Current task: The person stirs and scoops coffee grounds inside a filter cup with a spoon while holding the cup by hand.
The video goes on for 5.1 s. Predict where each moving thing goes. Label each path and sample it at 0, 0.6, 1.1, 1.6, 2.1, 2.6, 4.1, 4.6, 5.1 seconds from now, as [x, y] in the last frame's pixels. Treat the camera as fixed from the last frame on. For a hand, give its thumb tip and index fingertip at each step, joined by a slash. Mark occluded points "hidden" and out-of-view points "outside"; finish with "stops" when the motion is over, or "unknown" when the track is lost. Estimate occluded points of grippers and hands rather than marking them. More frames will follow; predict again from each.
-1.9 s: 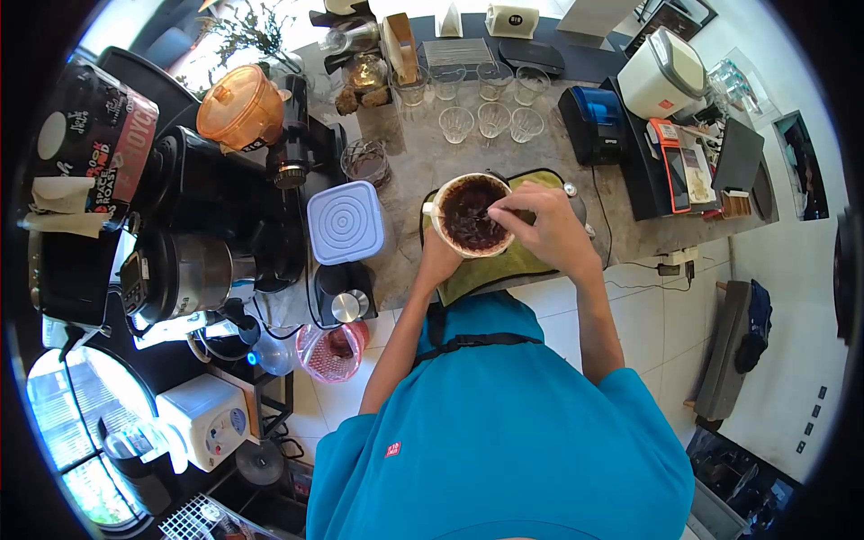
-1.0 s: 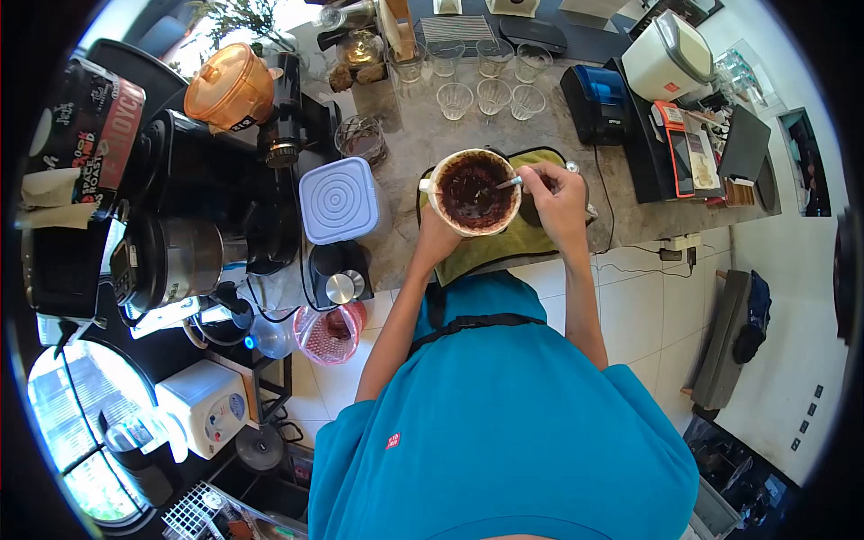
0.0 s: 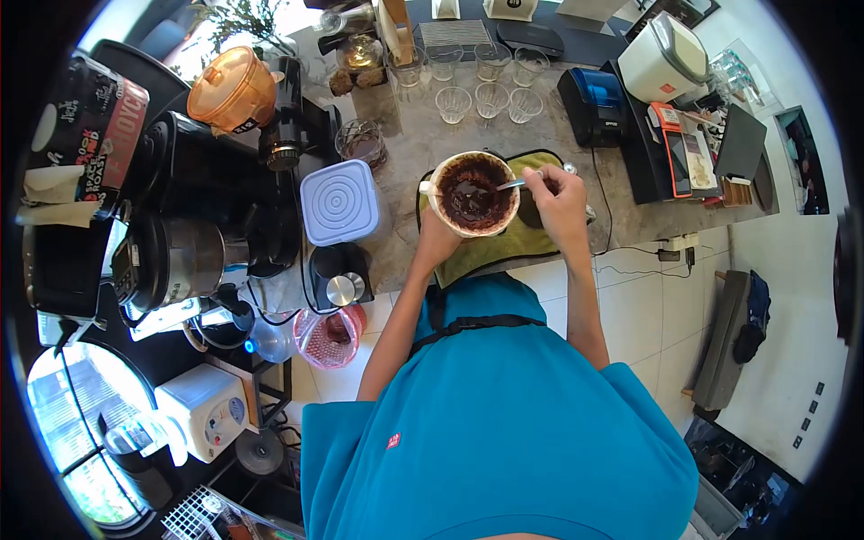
metal spoon: [509, 185] [504, 189] [511, 181] [508, 180] [507, 187] [503, 180] [487, 184] [491, 181] [480, 190]
right hand: [525, 171]/[535, 190] [522, 175]/[531, 187] [538, 171]/[541, 179] [536, 169]/[536, 182] [528, 173]/[531, 187] [517, 171]/[525, 177] [495, 181]/[502, 183] [495, 175]/[503, 174] [481, 179]/[492, 180]

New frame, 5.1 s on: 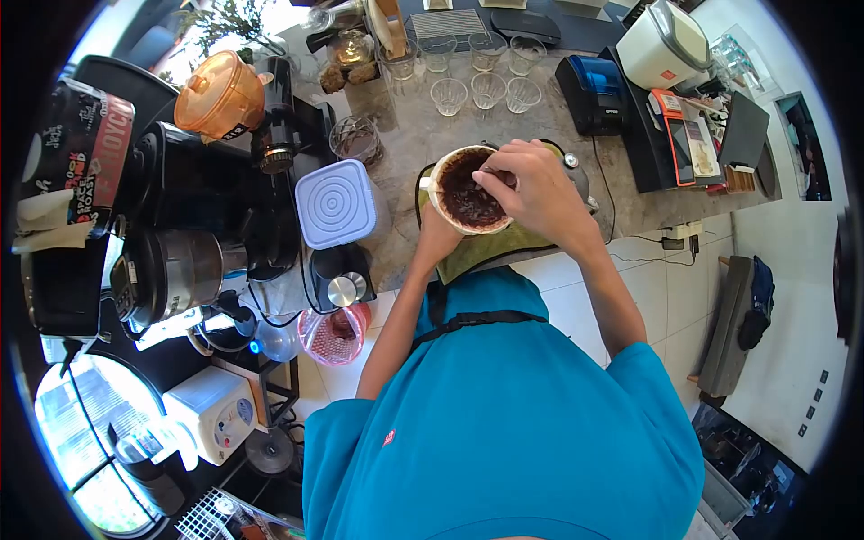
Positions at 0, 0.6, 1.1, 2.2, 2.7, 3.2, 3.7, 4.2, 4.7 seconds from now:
metal spoon: [479, 186] [505, 172] [515, 165] [507, 170] [507, 169] [507, 174] [516, 169] [502, 171] [494, 173]
right hand: [480, 176]/[491, 176] [515, 153]/[525, 164] [529, 153]/[538, 161] [519, 162]/[529, 165] [535, 147]/[544, 164] [519, 157]/[530, 168] [529, 155]/[542, 168] [528, 151]/[541, 169] [496, 167]/[512, 170]

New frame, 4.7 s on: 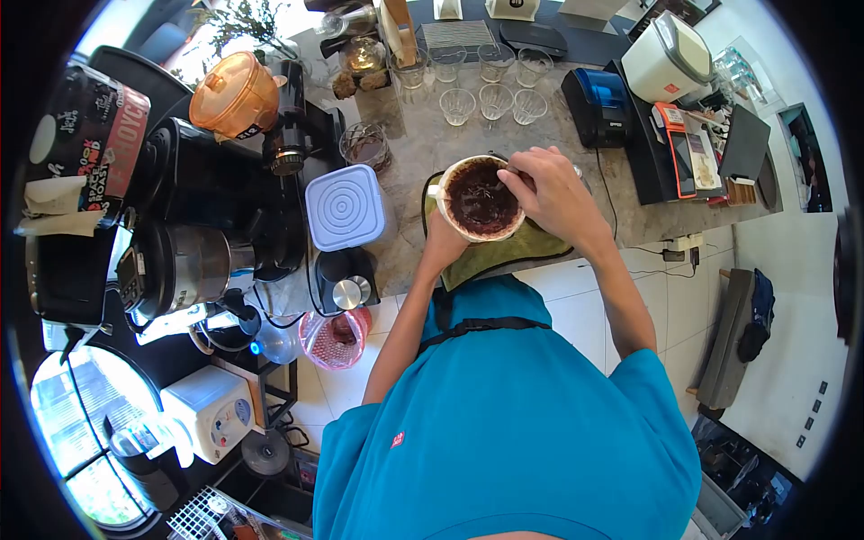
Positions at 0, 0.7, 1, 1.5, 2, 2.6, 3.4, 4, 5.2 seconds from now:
metal spoon: [501, 182] [491, 195] [489, 200] [506, 192] [511, 189] [519, 180] [506, 187] [520, 188] [497, 184]
right hand: [502, 177]/[518, 179] [494, 183]/[505, 189] [493, 190]/[505, 195] [508, 183]/[520, 192] [524, 174]/[536, 190] [535, 168]/[549, 178] [524, 180]/[532, 183] [552, 170]/[553, 190] [501, 175]/[511, 178]

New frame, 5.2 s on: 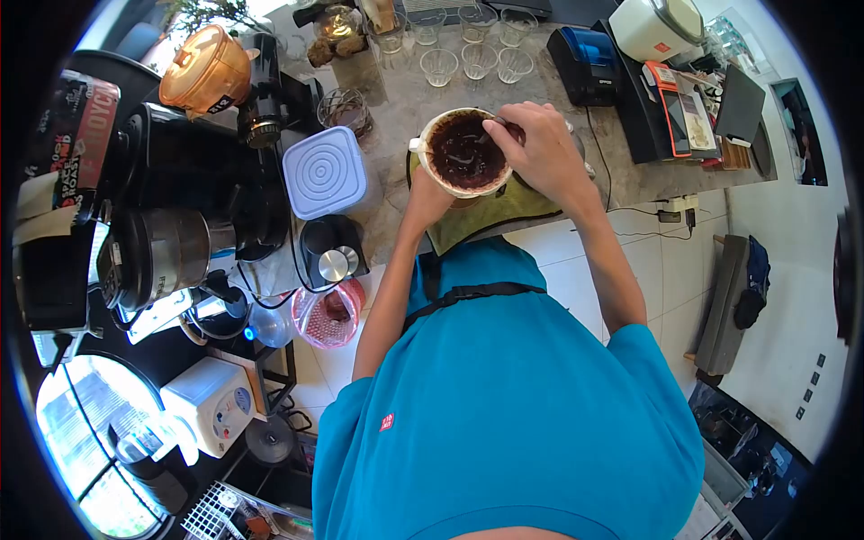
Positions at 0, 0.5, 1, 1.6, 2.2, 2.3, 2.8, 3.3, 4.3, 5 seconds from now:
white coffee dripper with filter and grounds: [464, 154] [466, 153] [462, 153] [477, 115] [488, 119] [490, 120] [492, 125] [491, 133] [490, 138] [485, 126]
metal spoon: [485, 136] [500, 132] [496, 137] [535, 95] [546, 99] [543, 102] [546, 107] [540, 111] [542, 117] [546, 97]
left hand: [475, 173]/[466, 146] [479, 176]/[464, 137] [480, 179]/[460, 131] [495, 170]/[469, 91] [494, 182]/[475, 90] [499, 172]/[485, 111] [503, 178]/[484, 100] [503, 174]/[483, 108] [508, 176]/[489, 118] [497, 172]/[475, 98]
right hand: [488, 126]/[499, 130] [515, 120]/[527, 125] [508, 123]/[521, 129] [552, 77]/[562, 84] [580, 70]/[590, 98] [563, 79]/[572, 95] [594, 74]/[600, 107] [569, 88]/[569, 115] [572, 97]/[576, 122] [569, 74]/[577, 95]

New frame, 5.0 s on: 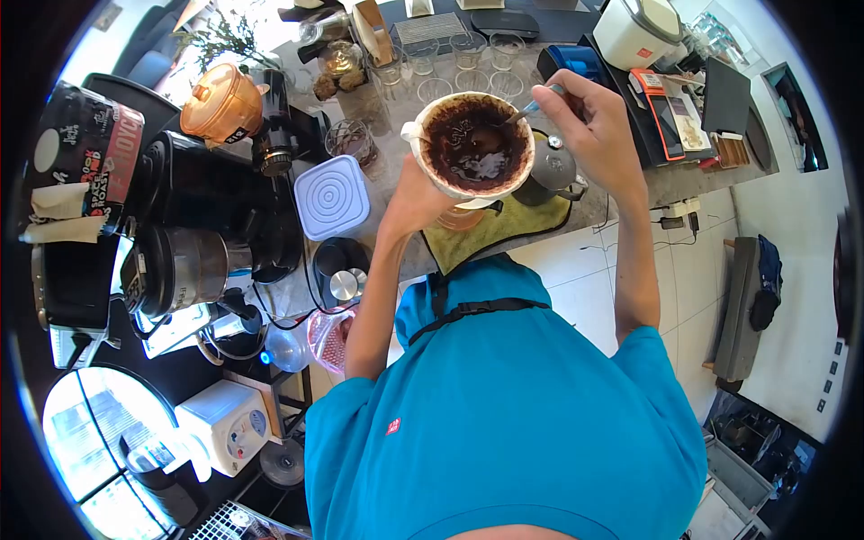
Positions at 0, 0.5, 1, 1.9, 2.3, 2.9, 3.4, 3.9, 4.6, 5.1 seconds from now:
white coffee dripper with filter and grounds: [473, 147] [472, 142] [468, 143] [469, 162] [462, 173] [463, 179] stops
metal spoon: [520, 113] [512, 114] [510, 118] [512, 131] [500, 152] [493, 163] [493, 167] [492, 171] stops
left hand: [487, 189]/[463, 122] [486, 182]/[465, 122] [483, 186]/[458, 119] [483, 195]/[465, 140] [484, 207]/[464, 150] [482, 198]/[465, 156] [472, 198]/[458, 165] stops
right hand: [536, 90]/[549, 108] [538, 81]/[549, 105] [527, 90]/[539, 115] [526, 111]/[539, 125] [523, 127]/[533, 146] [511, 144]/[522, 160] [507, 151]/[519, 166] [506, 156]/[513, 172] [503, 161]/[512, 177] [496, 159]/[506, 166]

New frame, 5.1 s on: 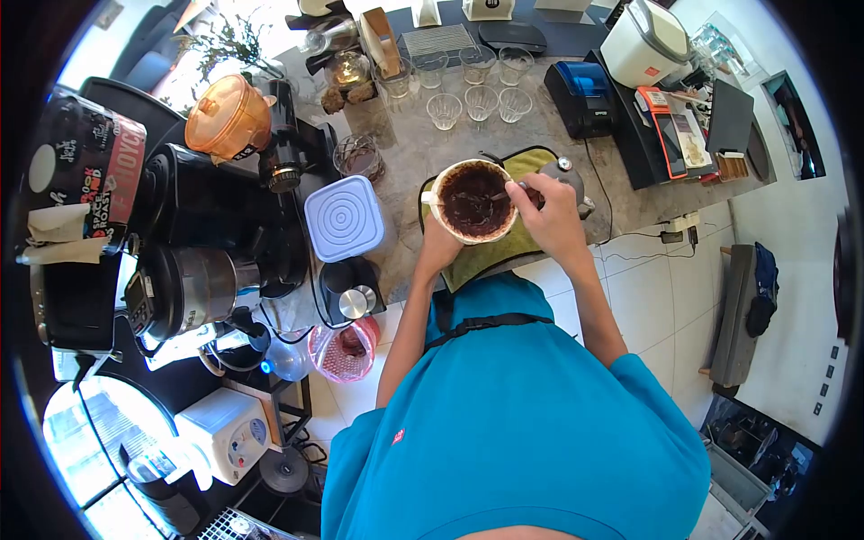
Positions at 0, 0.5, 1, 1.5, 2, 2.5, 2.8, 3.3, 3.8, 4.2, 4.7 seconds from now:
right hand: [510, 185]/[519, 191] [527, 183]/[531, 186] [507, 194]/[512, 185] [501, 185]/[507, 181] [501, 186]/[506, 180] [498, 186]/[500, 181] [509, 185]/[507, 179] [527, 174]/[527, 164] [513, 183]/[513, 183] [515, 178]/[517, 185] [515, 181]/[520, 192]

